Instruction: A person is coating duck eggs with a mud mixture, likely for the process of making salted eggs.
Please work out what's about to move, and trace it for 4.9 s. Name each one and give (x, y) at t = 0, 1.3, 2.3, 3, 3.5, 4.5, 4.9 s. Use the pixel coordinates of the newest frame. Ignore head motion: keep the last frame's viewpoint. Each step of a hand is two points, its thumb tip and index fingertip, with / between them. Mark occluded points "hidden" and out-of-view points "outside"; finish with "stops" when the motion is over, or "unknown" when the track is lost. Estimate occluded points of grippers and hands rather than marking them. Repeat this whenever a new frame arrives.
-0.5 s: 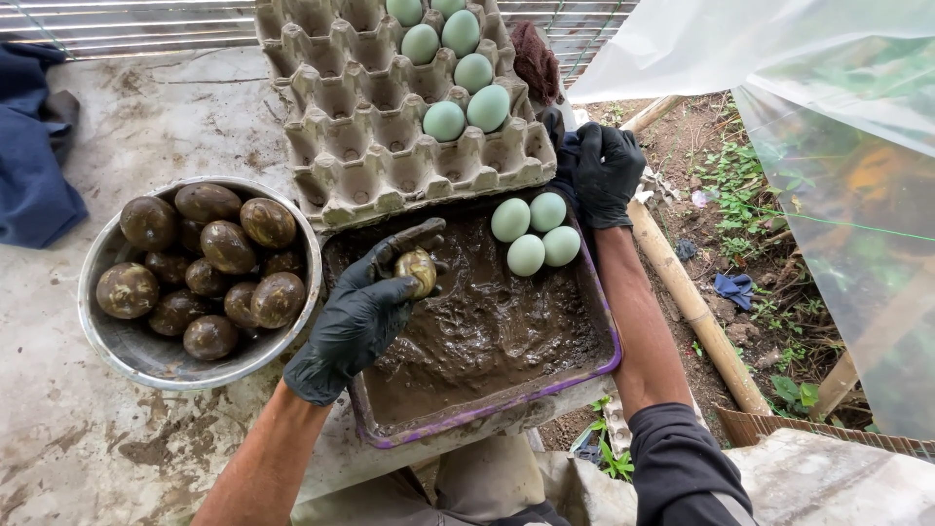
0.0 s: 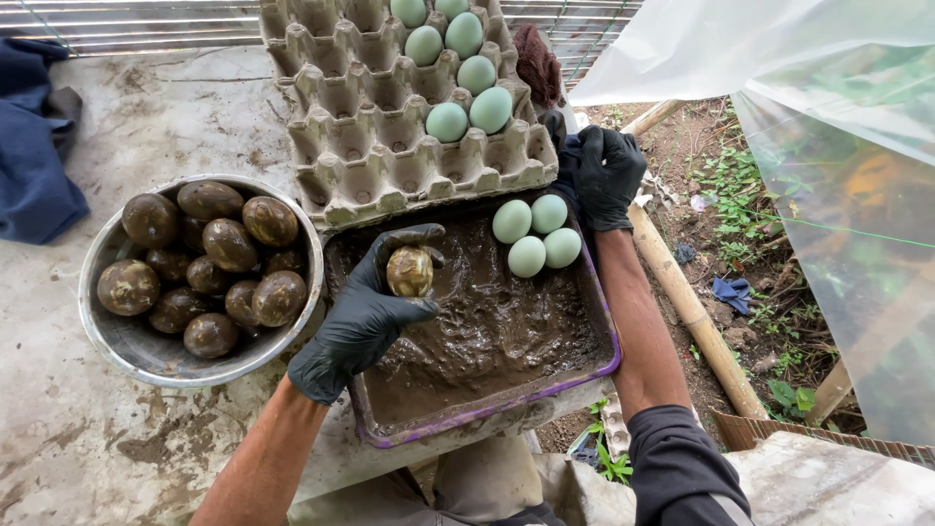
mud-coated duck egg: (409, 272) (412, 265) (142, 233) (183, 244) stops
pale green duck egg: (526, 257) (526, 257) (526, 257) (526, 257) (526, 257) (505, 276) (501, 306)
left hand: (449, 303)/(429, 232) (416, 261)/(414, 227) (162, 237)/(117, 203) (186, 260)/(173, 201) (181, 218)/(166, 196) (474, 264)/(482, 274) (505, 299)/(513, 282)

